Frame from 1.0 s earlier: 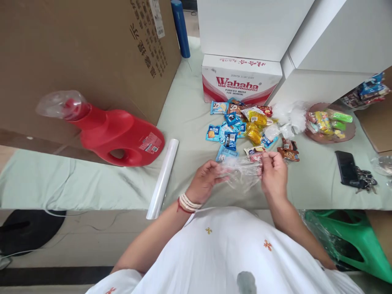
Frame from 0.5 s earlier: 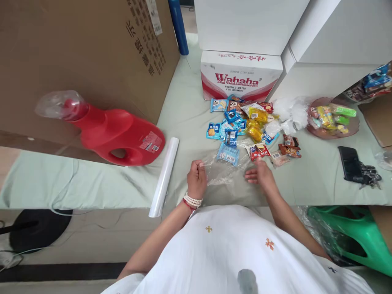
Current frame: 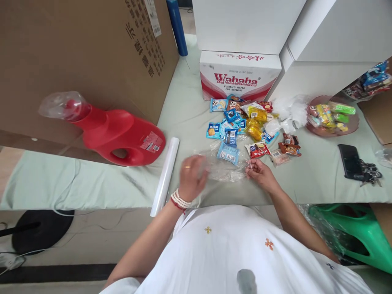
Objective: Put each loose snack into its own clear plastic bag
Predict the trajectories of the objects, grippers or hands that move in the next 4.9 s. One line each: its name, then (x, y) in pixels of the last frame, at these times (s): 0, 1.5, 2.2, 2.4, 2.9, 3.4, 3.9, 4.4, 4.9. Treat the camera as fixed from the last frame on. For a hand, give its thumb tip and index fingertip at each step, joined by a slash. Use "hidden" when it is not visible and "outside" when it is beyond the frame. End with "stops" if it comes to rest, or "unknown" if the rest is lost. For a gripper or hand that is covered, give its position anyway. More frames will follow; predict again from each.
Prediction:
clear plastic bag: (224, 170) (229, 179) (218, 181) (219, 180) (216, 182) (218, 179) (221, 171) (216, 173) (218, 176)
light blue snack packet: (228, 154) (258, 131) (225, 174) (225, 174) (225, 171) (221, 182) (221, 182) (221, 182) (217, 178)
left hand: (208, 169)/(205, 158) (220, 198)/(223, 179) (186, 205)/(205, 198) (184, 211)/(205, 198) (194, 198)/(199, 199) (191, 212)/(204, 209) (199, 173)/(196, 169) (202, 173)/(196, 160) (206, 179)/(207, 181)
right hand: (246, 170)/(248, 164) (259, 130)/(263, 134) (244, 198)/(231, 193) (249, 207)/(237, 206) (228, 179)/(224, 165) (248, 205)/(233, 204) (247, 170)/(245, 170) (222, 168)/(216, 170) (229, 185)/(216, 188)

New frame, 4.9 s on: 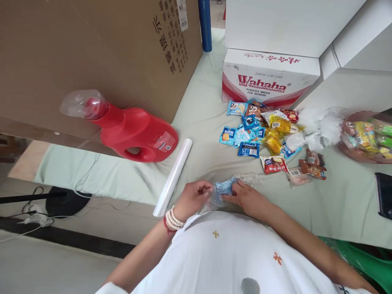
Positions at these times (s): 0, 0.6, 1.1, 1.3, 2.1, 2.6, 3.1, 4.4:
clear plastic bag: (227, 187) (240, 184) (229, 182) (225, 180) (385, 148) stops
light blue snack packet: (225, 188) (236, 185) (229, 182) (225, 180) (385, 148) stops
clear plastic bag: (295, 141) (295, 141) (295, 141) (295, 141) (295, 141) (293, 139) (260, 180) (255, 176)
left hand: (213, 189)/(214, 191) (230, 185)/(235, 181) (228, 185)/(226, 180) (228, 182)/(226, 180) (224, 186)/(219, 185) (227, 182)/(223, 184) (260, 176)/(254, 164) (243, 171)/(241, 173)
right hand: (236, 198)/(223, 198) (245, 197)/(235, 191) (239, 189)/(231, 188) (228, 199)/(224, 182) outside/(389, 144) (290, 142)/(290, 145) (272, 187)/(267, 186) (268, 170)/(269, 173)

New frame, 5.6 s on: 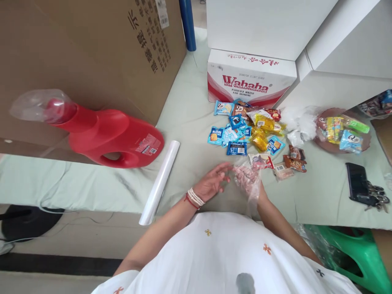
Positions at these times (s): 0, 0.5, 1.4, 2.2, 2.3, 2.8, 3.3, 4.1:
clear plastic bag: (248, 180) (231, 169) (234, 181) (237, 183) (236, 186) (232, 184) (226, 185) (228, 188)
dark blue snack packet: (237, 149) (237, 149) (237, 149) (257, 153) (241, 175) (231, 186) (231, 186) (226, 196)
blue cookie packet: (237, 122) (237, 122) (237, 122) (237, 122) (237, 122) (232, 122) (228, 180) (225, 187)
left hand: (227, 174)/(230, 165) (201, 157)/(200, 161) (209, 181)/(207, 179) (213, 195)/(218, 181) (211, 202)/(218, 179) (211, 194)/(209, 171) (207, 199)/(205, 170) (202, 202)/(216, 198)
right hand: (236, 170)/(232, 171) (261, 159)/(257, 160) (271, 200)/(263, 201) (260, 154)/(258, 151) (248, 172)/(245, 171) (231, 121)/(239, 114) (232, 191)/(228, 175) (228, 196)/(225, 181)

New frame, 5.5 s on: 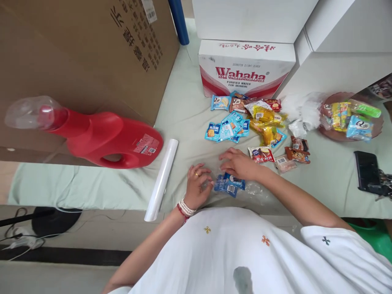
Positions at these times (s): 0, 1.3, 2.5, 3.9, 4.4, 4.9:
clear plastic bag: (236, 186) (239, 184) (236, 173) (350, 106) (344, 109) (344, 109)
dark blue snack packet: (225, 187) (235, 185) (235, 176) (350, 106) (344, 112) (344, 112)
blue cookie packet: (235, 180) (236, 178) (237, 170) (350, 101) (343, 108) (343, 108)
clear plastic bag: (298, 128) (298, 128) (298, 128) (298, 128) (295, 135) (241, 159)
left hand: (212, 181)/(213, 182) (231, 178)/(230, 177) (234, 189)/(230, 158) (205, 178)/(207, 177) (214, 177)/(217, 177) (236, 159)/(230, 165)
right hand: (225, 168)/(222, 169) (247, 183)/(246, 176) (241, 175)/(237, 168) (325, 111)/(321, 110) (298, 138)/(295, 138) (257, 159)/(257, 161)

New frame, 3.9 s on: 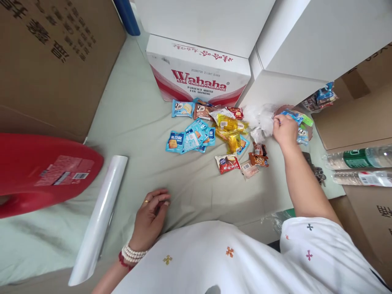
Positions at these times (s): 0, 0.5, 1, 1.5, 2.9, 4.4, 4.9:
clear plastic bag: (258, 135) (256, 144) (208, 174) (190, 181) (194, 182) (180, 192) (188, 194)
left hand: (167, 201)/(171, 198) (178, 200)/(182, 198) (202, 176)/(196, 181) (195, 188)/(194, 190) (191, 182)/(190, 188) (161, 197)/(161, 199) (165, 187)/(166, 181)
right hand: (276, 122)/(274, 120) (258, 147)/(256, 147) (224, 172)/(225, 173) (198, 190)/(196, 191) (204, 176)/(206, 179) (193, 179)/(196, 178) (208, 180)/(211, 180)

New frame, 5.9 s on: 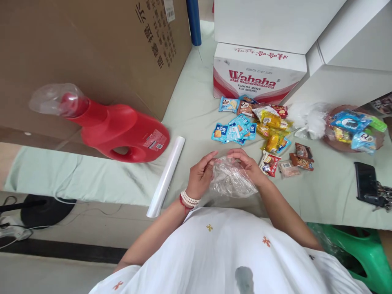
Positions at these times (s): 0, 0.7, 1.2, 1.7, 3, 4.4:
clear plastic bag: (232, 178) (229, 164) (238, 164) (232, 182) (241, 173) (238, 186)
left hand: (214, 161)/(216, 152) (195, 152)/(197, 147) (194, 181)/(202, 172) (217, 178)/(211, 169) (215, 179)/(219, 171) (221, 192)/(221, 177)
right hand: (232, 169)/(229, 160) (282, 158)/(275, 160) (263, 170)/(261, 170) (254, 185)/(245, 186) (266, 161)/(267, 164) (226, 140)/(218, 128)

